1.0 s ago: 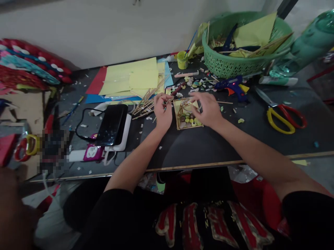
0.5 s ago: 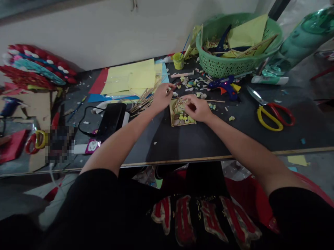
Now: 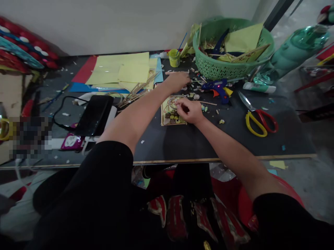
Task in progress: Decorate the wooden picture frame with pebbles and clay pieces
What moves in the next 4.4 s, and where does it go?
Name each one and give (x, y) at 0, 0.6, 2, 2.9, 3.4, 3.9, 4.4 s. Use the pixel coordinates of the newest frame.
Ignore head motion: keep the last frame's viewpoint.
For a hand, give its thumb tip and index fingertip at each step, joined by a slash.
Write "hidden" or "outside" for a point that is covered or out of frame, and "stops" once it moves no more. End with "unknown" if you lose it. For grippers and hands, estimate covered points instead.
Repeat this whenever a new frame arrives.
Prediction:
right hand: (178, 106)/(174, 105) (175, 111)/(172, 97) (185, 102)/(187, 92) (171, 110)/(172, 93) (173, 107)/(174, 89) (173, 105)/(175, 89) (172, 108)/(169, 91)

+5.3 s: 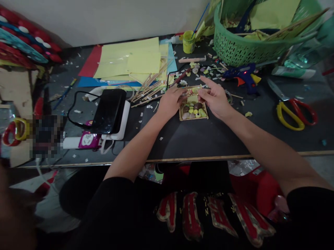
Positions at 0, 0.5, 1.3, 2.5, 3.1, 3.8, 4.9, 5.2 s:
small yellow-green pebble: (190, 92) (191, 98) (191, 99) (190, 98) (189, 98) (189, 98) (189, 93) (191, 94)
left hand: (185, 97)/(188, 94) (191, 99)/(193, 92) (187, 102)/(189, 104) (187, 103)/(190, 100) (186, 100)/(191, 98) (183, 99)/(187, 102) (190, 97)/(189, 88) (192, 98)/(190, 90)
right hand: (199, 91)/(198, 75) (195, 94)/(199, 75) (195, 98)/(195, 82) (194, 99)/(192, 85) (196, 99)/(193, 85) (195, 98)/(194, 85) (197, 93)/(197, 92) (194, 97)/(193, 96)

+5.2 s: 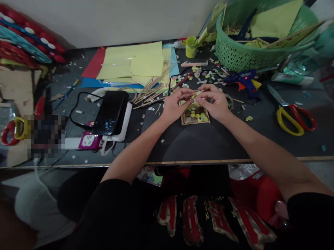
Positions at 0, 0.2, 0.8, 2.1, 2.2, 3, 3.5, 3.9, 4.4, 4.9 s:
left hand: (194, 102)/(192, 93) (195, 102)/(193, 94) (192, 102)/(189, 101) (199, 103)/(200, 94) (198, 101)/(199, 94) (196, 106)/(196, 100) (195, 107)/(196, 101) (195, 106)/(197, 100) (193, 106)/(201, 101) (200, 105)/(202, 97)
right hand: (196, 100)/(196, 99) (196, 100)/(196, 99) (195, 100)/(196, 100) (198, 98)/(197, 99) (202, 94)/(202, 94) (196, 104)/(198, 96) (198, 104)/(198, 100) (197, 103)/(199, 100) (195, 107)/(200, 100) (201, 98)/(204, 95)

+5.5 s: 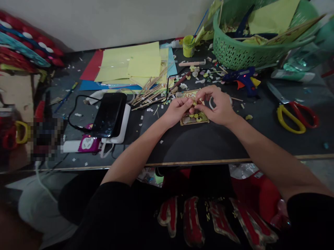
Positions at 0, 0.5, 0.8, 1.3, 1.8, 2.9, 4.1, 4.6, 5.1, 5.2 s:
small yellow-green pebble: (195, 101) (195, 106) (195, 107) (193, 105) (193, 105) (193, 99) (186, 103) hidden hidden hidden
left hand: (193, 99)/(194, 111) (195, 102)/(191, 112) (195, 102)/(189, 113) (194, 101)/(187, 111) (194, 101)/(188, 113) (194, 101)/(197, 96) (188, 102)/(185, 105) (189, 101)/(188, 103) (185, 103)/(187, 104) (184, 104)/(187, 102)
right hand: (195, 108)/(197, 100) (196, 109)/(197, 104) (196, 110)/(194, 103) (194, 109)/(197, 100) (194, 109)/(197, 102) (198, 99)/(197, 102) (215, 92)/(216, 95) (204, 98)/(203, 95) (202, 99)/(200, 91) (202, 100)/(199, 91)

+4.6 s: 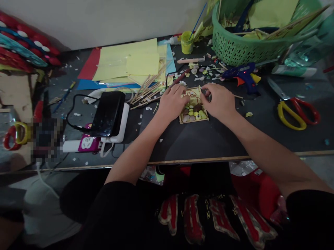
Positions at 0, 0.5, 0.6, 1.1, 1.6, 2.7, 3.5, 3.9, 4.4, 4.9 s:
left hand: (188, 99)/(187, 101) (184, 101)/(186, 102) (183, 102)/(186, 100) (186, 104)/(188, 102) (182, 101)/(188, 100) stops
right hand: (203, 95)/(202, 93) (201, 97)/(199, 88) (201, 97)/(198, 89) (198, 101)/(195, 95) (192, 104)/(194, 104) (195, 103)/(194, 105) (196, 103)/(194, 104) (195, 103)/(194, 105) (197, 101)/(196, 103) (201, 99)/(202, 101)

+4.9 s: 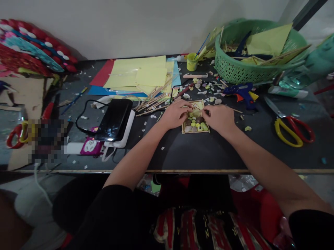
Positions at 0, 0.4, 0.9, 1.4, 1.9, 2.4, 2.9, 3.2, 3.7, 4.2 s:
left hand: (184, 113)/(192, 113) (184, 112)/(191, 113) (188, 114)/(191, 115) (186, 114)/(192, 114) (191, 116)/(192, 114) (186, 112)/(192, 114) (183, 111)/(190, 114) (187, 113)/(190, 117) stops

